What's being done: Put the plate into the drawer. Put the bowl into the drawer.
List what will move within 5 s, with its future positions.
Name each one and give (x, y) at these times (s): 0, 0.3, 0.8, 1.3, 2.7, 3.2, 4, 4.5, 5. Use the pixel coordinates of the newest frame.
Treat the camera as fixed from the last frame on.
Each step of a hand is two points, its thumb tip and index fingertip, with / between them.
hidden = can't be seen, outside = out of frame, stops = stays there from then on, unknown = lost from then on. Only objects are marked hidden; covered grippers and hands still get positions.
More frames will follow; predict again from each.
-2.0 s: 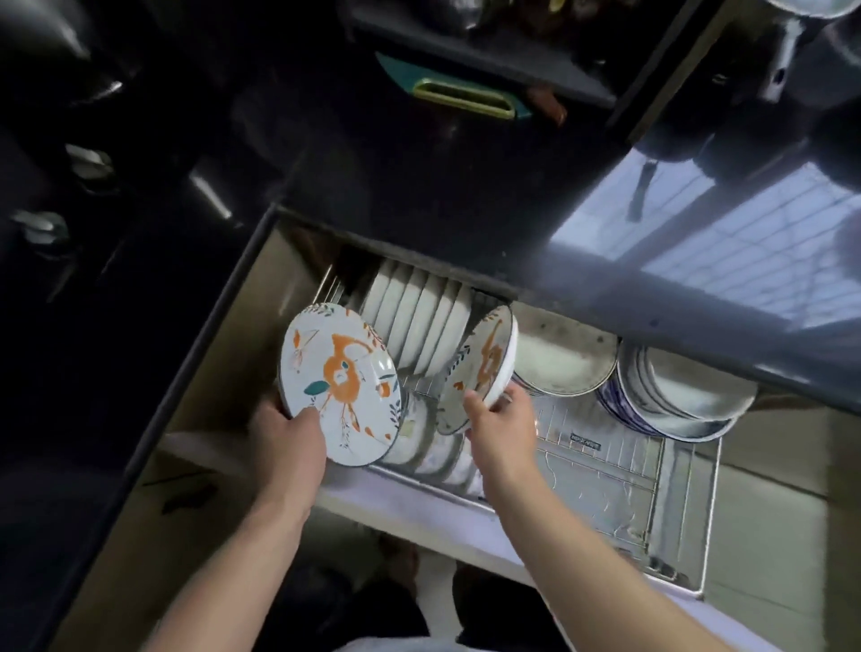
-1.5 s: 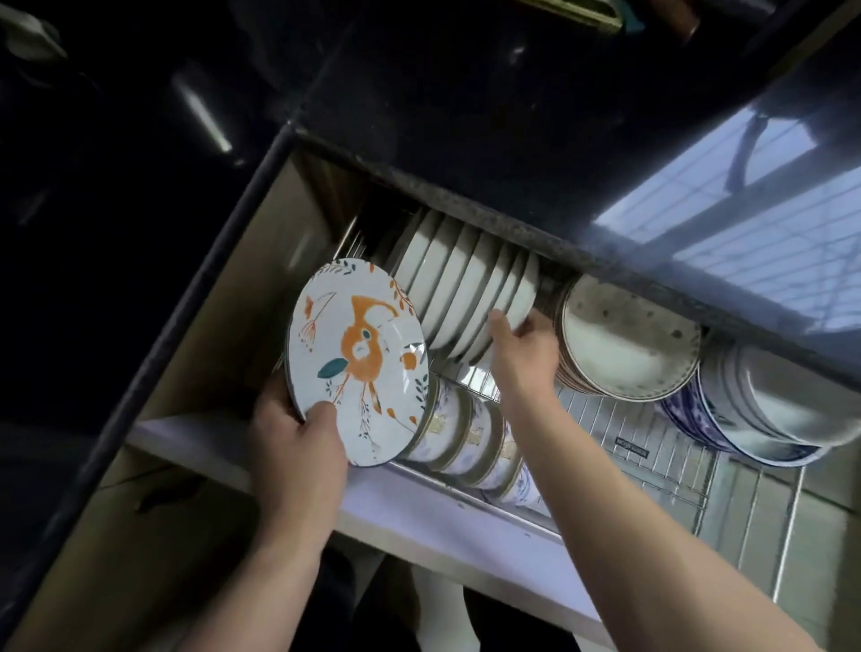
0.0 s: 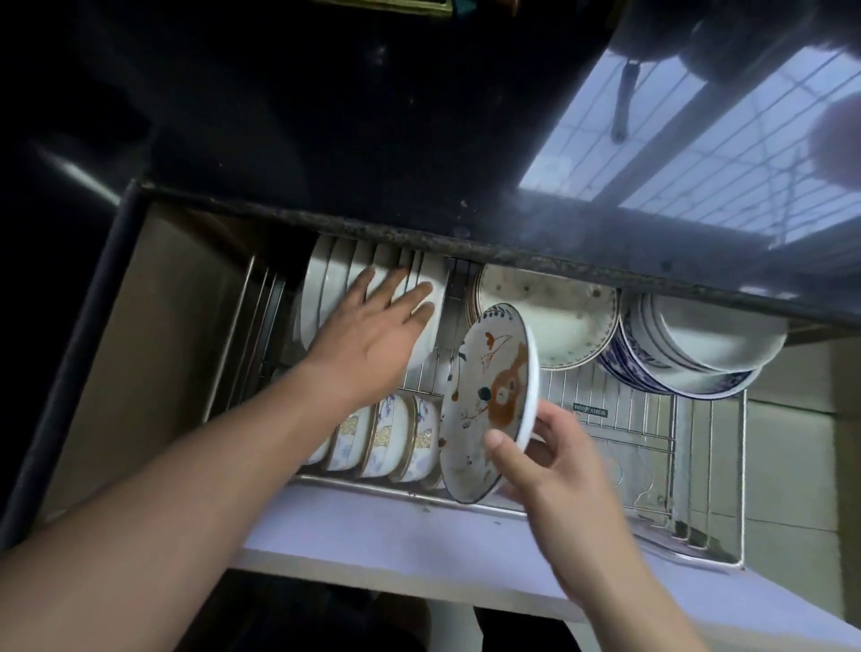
white plate with orange animal pattern: (488, 402) (458, 326) (451, 304) (452, 309) hidden hidden hidden hidden hidden
right hand: (483, 428)/(500, 400) (423, 354)/(457, 345) (427, 338)/(461, 308) (435, 370)/(460, 329) unknown

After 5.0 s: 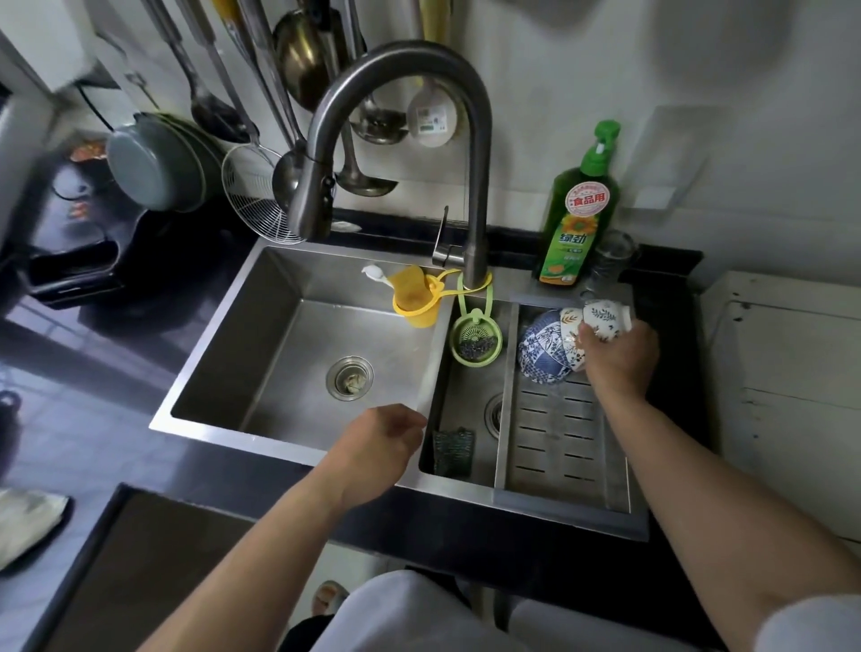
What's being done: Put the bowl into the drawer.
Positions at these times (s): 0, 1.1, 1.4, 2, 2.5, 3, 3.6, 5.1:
white bowl with leaf pattern: (605, 323) (410, 453) (416, 451) (408, 460) (393, 474) (282, 543) outside hidden
white bowl with leaf pattern: (573, 337) (573, 337) (592, 331) (590, 331) (636, 326) (415, 447) outside outside
left hand: (415, 430)/(431, 427) (411, 417)/(409, 416) (419, 418)/(414, 414) (408, 426)/(405, 420) (391, 440)/(391, 432) (267, 516)/(284, 505) outside unknown
right hand: (579, 326)/(617, 330) (543, 395)/(541, 393) (574, 320)/(615, 330) (569, 328)/(607, 330) (605, 326)/(648, 330) (437, 438)/(432, 432) outside outside

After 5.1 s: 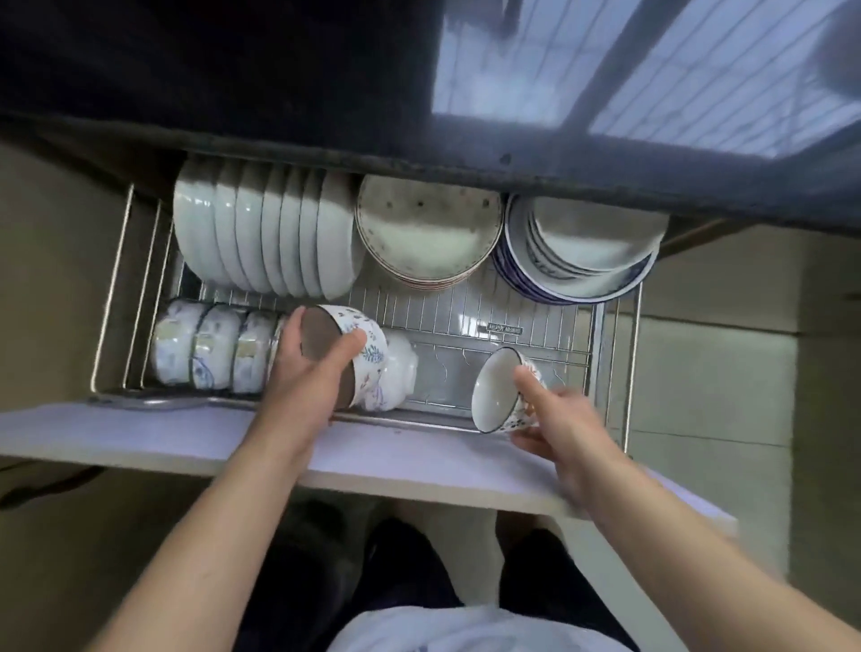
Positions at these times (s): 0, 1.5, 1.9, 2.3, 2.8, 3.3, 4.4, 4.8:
white bowl with leaf pattern: (344, 355) (427, 377) (474, 367) (454, 376) (448, 377) (462, 412) hidden hidden
white bowl with leaf pattern: (506, 391) hidden (419, 374) (419, 374) (419, 374) (419, 374) hidden hidden
left hand: (364, 325)/(309, 296) (446, 363)/(432, 343) (398, 352)/(390, 332) (388, 358)/(385, 332) (391, 363)/(392, 341) (357, 381)/(373, 360) unknown
right hand: (513, 369)/(520, 404) (427, 413)/(445, 355) (470, 374)/(485, 383) (445, 375)/(464, 388) (435, 370)/(460, 377) (613, 432)/(610, 417) outside outside

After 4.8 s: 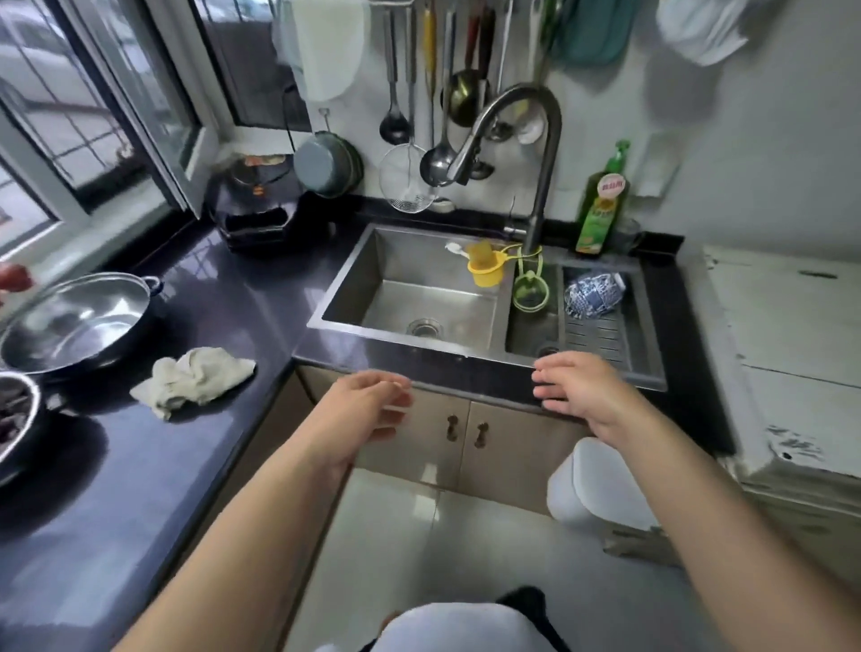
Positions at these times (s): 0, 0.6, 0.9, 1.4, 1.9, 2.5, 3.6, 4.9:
blue and white patterned bowl: (607, 289) (607, 289) (607, 289) (602, 290) (612, 271) (518, 296) (492, 288) outside
blue and white patterned bowl: (595, 293) (595, 293) (595, 293) (595, 293) (595, 293) (595, 293) (623, 270) (349, 599)
left hand: (400, 391)/(412, 390) (479, 279)/(484, 283) (488, 270)/(494, 274) (485, 278)/(493, 279) (518, 278)/(521, 283) (532, 267)/(524, 279) (502, 261)/(493, 272) outside
right hand: (541, 378)/(531, 374) (573, 346)/(565, 342) (596, 293)/(606, 289) (583, 287)/(613, 284) (588, 272)/(614, 271) (537, 297)/(539, 285) (607, 263)/(629, 267) (356, 577)/(345, 618)

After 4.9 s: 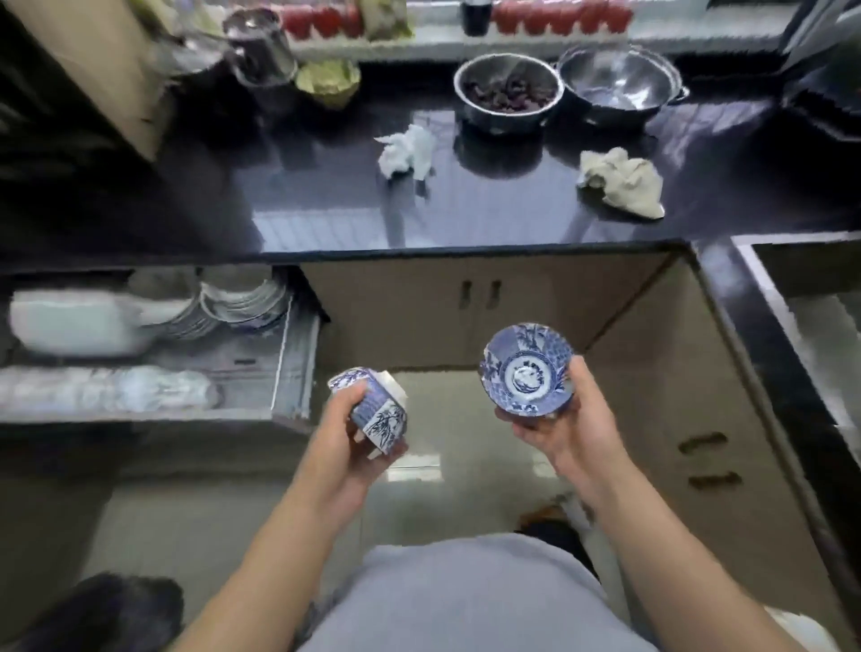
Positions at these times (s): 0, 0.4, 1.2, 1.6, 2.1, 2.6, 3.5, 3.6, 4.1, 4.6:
blue and white patterned bowl: (370, 407) (89, 540) (18, 382) (82, 367) (84, 386) (85, 382) (197, 393) (196, 395) (190, 400) (136, 386)
blue and white patterned bowl: (526, 370) (283, 382) (170, 368) (190, 382) (175, 400) (179, 406) stops
left hand: (362, 394)/(379, 394) (71, 516)/(100, 504) (9, 358)/(27, 368) (93, 349)/(99, 352) (94, 374)/(98, 368) (95, 371)/(103, 364) (115, 388)/(123, 382) (115, 389)/(123, 384) (115, 391)/(123, 386) (51, 354)/(69, 352)
right hand: (552, 362)/(512, 374) (296, 359)/(285, 378) (155, 346)/(182, 366) (167, 355)/(208, 388) (163, 386)/(168, 397) (149, 381)/(189, 409) (184, 403)/(214, 405) (183, 405)/(215, 405) (187, 410)/(196, 411) (155, 379)/(180, 378)

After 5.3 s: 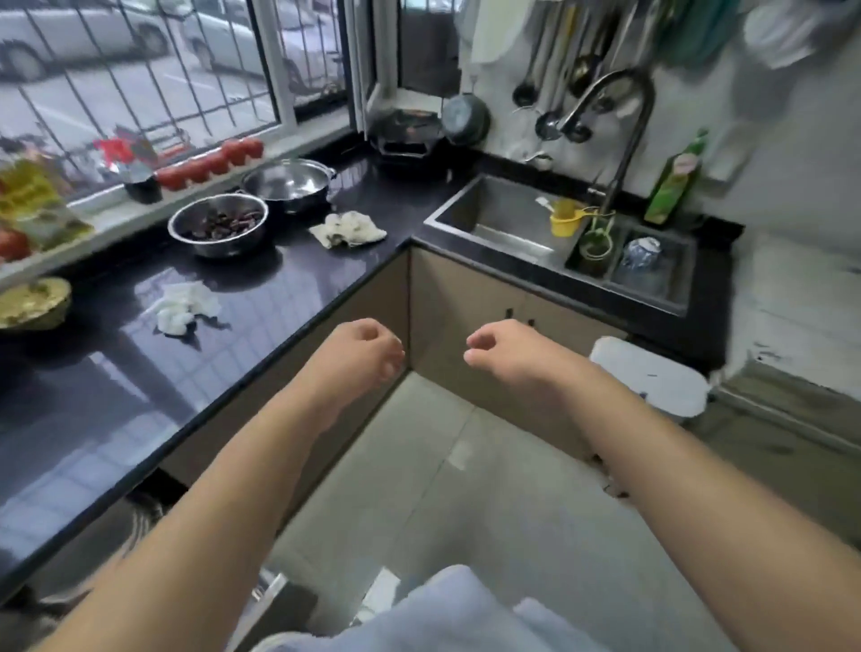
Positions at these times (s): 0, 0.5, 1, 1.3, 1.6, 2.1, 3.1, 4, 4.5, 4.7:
blue and white patterned bowl: (643, 250) (643, 250) (643, 250) (643, 250) (643, 250) (659, 245) (598, 211) (568, 221) (543, 228) (488, 250)
blue and white patterned bowl: (636, 259) (636, 259) (636, 259) (636, 259) (636, 259) (636, 259) (636, 259) (661, 250) (588, 212) (537, 221)
left hand: (391, 353)/(394, 358) (579, 283)/(577, 290) (553, 209)/(557, 212) (558, 201)/(560, 199) (574, 186)/(577, 190) (567, 194)/(574, 194) (611, 194)/(605, 205) (587, 195)/(572, 218) (554, 201)/(545, 221) (489, 225)/(485, 235)
right hand: (461, 360)/(467, 359) (641, 300)/(636, 303) (615, 231)/(613, 237) (604, 224)/(602, 227) (621, 238)/(615, 238) (642, 254)/(670, 238) (604, 201)/(603, 204) (650, 250)/(670, 233) (600, 186)/(590, 197) (548, 197)/(528, 206)

